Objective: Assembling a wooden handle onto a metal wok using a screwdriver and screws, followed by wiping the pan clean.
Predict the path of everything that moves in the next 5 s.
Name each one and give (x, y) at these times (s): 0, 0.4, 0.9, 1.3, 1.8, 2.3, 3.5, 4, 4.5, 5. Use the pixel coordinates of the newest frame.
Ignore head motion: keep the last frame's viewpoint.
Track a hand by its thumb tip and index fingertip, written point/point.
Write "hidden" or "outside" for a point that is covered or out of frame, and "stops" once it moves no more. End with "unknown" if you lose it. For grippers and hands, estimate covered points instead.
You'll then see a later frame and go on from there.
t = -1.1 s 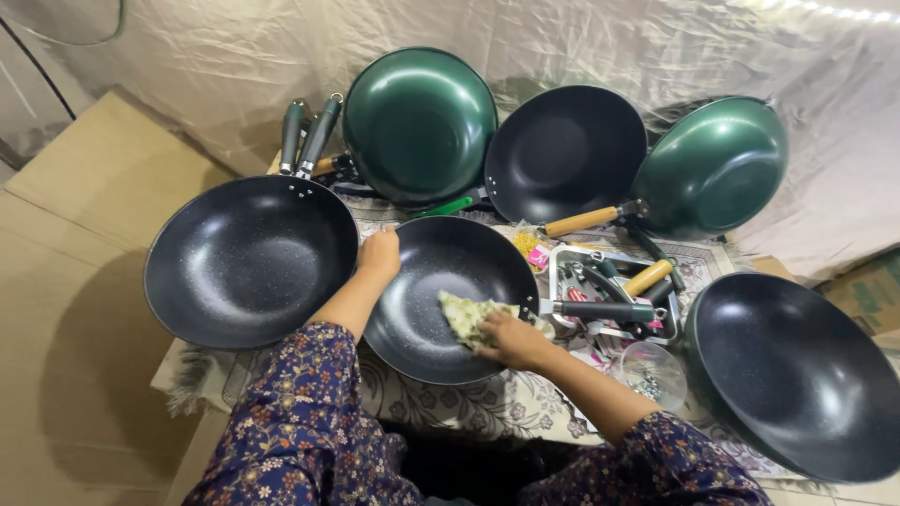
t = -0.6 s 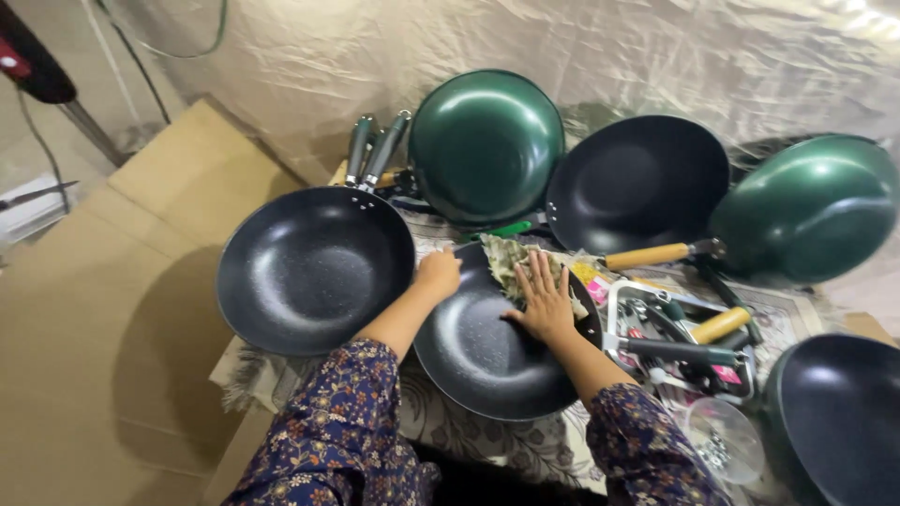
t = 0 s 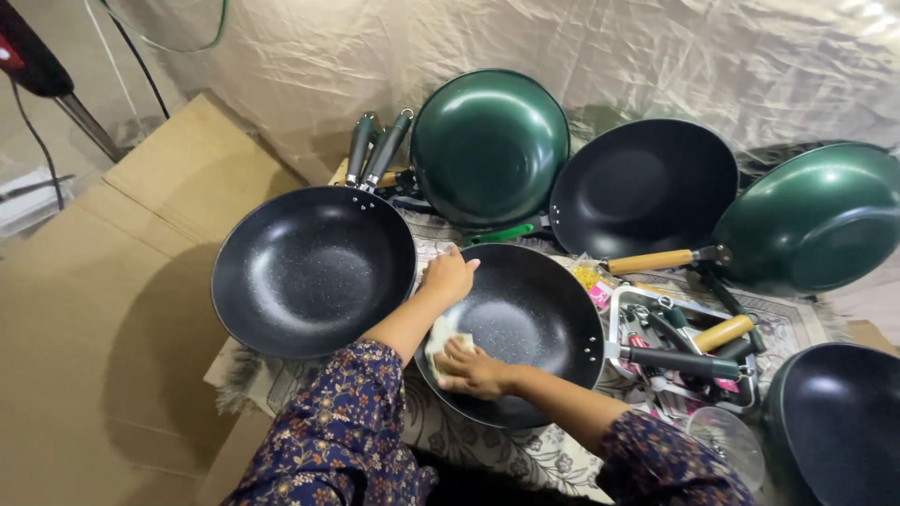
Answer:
pale patterned wiping cloth: (449, 347) (541, 342) (499, 276) (446, 336) (514, 375) (466, 350) (481, 247) (529, 282) (459, 372) (526, 329)
left hand: (477, 258)/(449, 248) (473, 267)/(452, 250) (467, 255)/(454, 245) (461, 247)/(451, 241) (462, 247)/(454, 241) (462, 241)/(461, 255) (484, 256)/(458, 227) (454, 255)/(453, 258) stops
right hand: (439, 386)/(433, 356) (515, 399)/(524, 349) (465, 323)/(482, 280) (459, 374)/(436, 341) (541, 366)/(509, 338) (490, 368)/(480, 340) (487, 270)/(488, 256) (551, 296)/(549, 277) (473, 390)/(469, 372) (533, 357)/(540, 326)

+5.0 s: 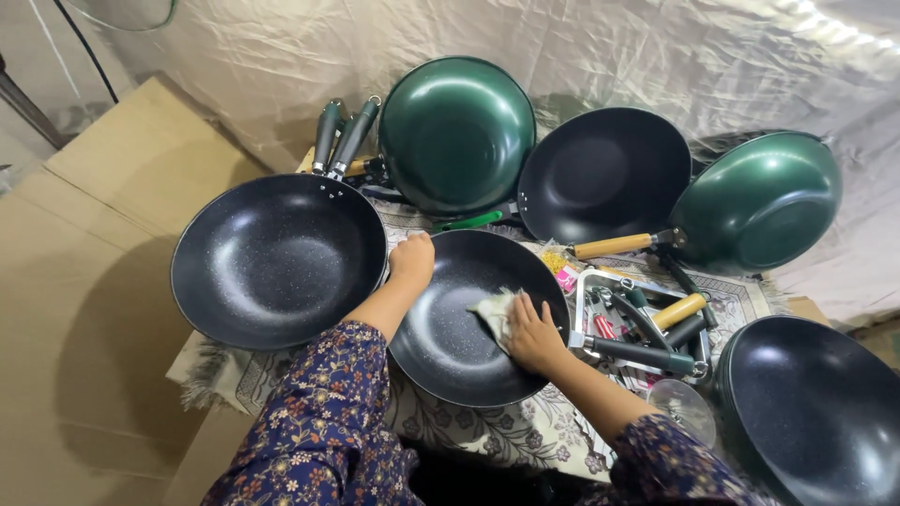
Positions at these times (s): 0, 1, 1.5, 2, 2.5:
pale patterned wiping cloth: (496, 313) (508, 354) (584, 330) (639, 340) (568, 332)
right hand: (504, 340)/(510, 310) (521, 377)/(526, 369) (612, 349)/(599, 338) (660, 364)/(655, 349) (571, 343)/(569, 337)

